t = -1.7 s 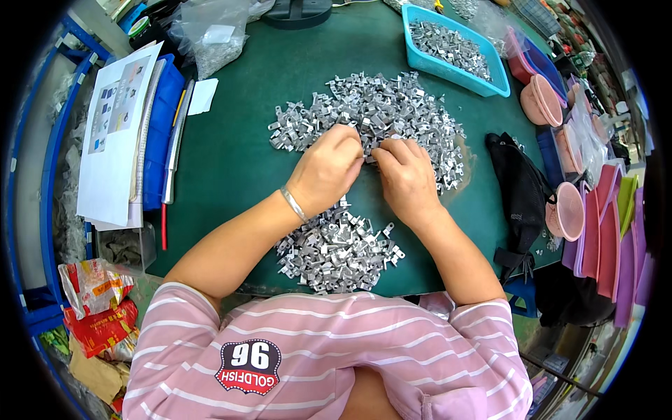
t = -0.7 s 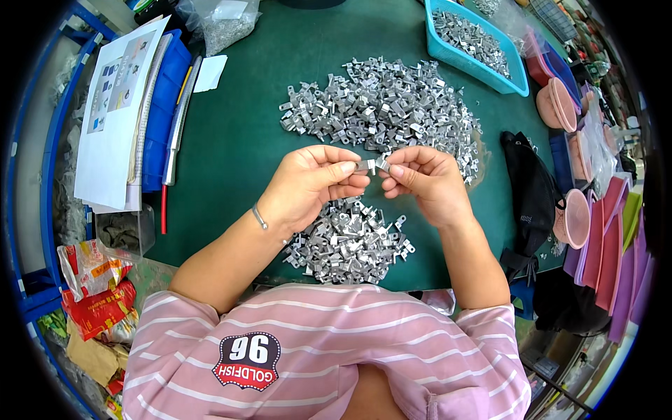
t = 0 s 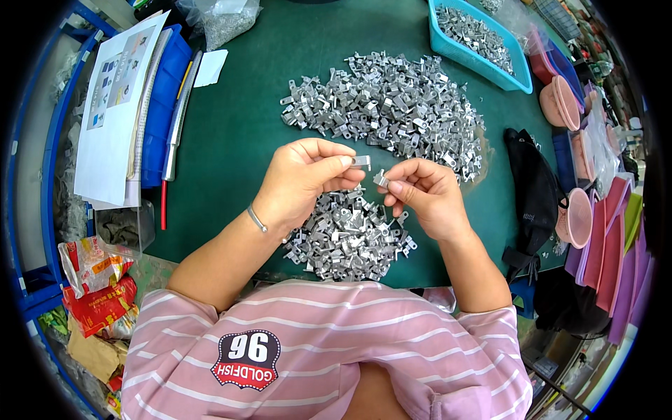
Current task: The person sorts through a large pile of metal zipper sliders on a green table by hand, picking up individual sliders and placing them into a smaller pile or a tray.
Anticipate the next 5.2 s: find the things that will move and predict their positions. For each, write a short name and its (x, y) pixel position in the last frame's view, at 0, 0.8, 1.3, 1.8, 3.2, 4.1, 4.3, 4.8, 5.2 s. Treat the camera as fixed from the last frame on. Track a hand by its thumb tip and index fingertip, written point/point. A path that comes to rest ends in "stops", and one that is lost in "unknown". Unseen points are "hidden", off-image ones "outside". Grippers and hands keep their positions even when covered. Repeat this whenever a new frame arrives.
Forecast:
small silver metal slider: hidden hidden (393, 162) (387, 191) hidden hidden hidden hidden hidden
small silver metal slider: hidden hidden hidden hidden hidden (383, 210) (392, 205) (435, 112) hidden
left hand: (346, 156)/(351, 153) (358, 163)/(367, 149) (368, 146)/(368, 140) (384, 183)/(386, 166) (345, 236)/(342, 224) (369, 141)/(377, 125) (364, 138)/(365, 131) (361, 166)/(368, 155) (360, 161)/(369, 148)
right hand: (388, 187)/(384, 179) (395, 148)/(394, 142) (398, 166)/(395, 156) (395, 186)/(395, 182) (391, 203)/(383, 196) (396, 202)/(389, 195) (405, 201)/(398, 194) (451, 115)/(444, 106) (427, 142)/(425, 133)

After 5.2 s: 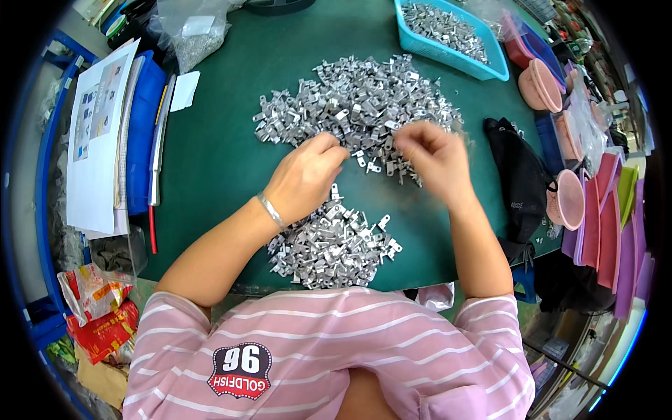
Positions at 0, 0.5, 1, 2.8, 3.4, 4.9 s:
left hand: (336, 169)/(343, 155) (353, 174)/(351, 167) (356, 171)/(359, 159) (330, 178)/(336, 167) (335, 204)/(348, 159) (334, 186)/(340, 178)
right hand: (401, 142)/(398, 133) (385, 176)/(383, 174) (385, 182)/(385, 181) (380, 196)/(373, 183) (381, 187)/(381, 181) (378, 192)/(372, 190)

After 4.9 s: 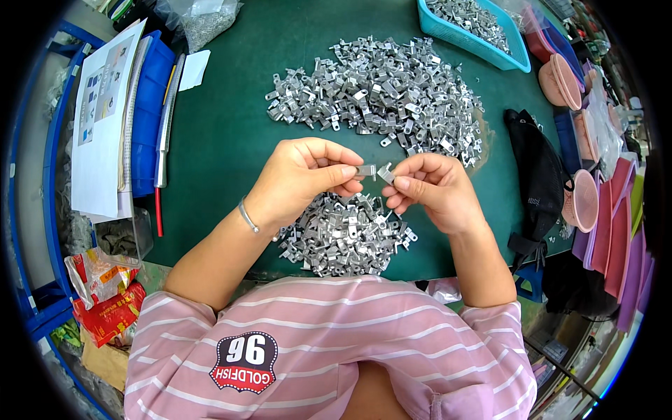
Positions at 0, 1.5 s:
left hand: (351, 169)/(358, 162) (332, 125)/(336, 115)
right hand: (397, 178)/(391, 176) (367, 133)/(368, 124)

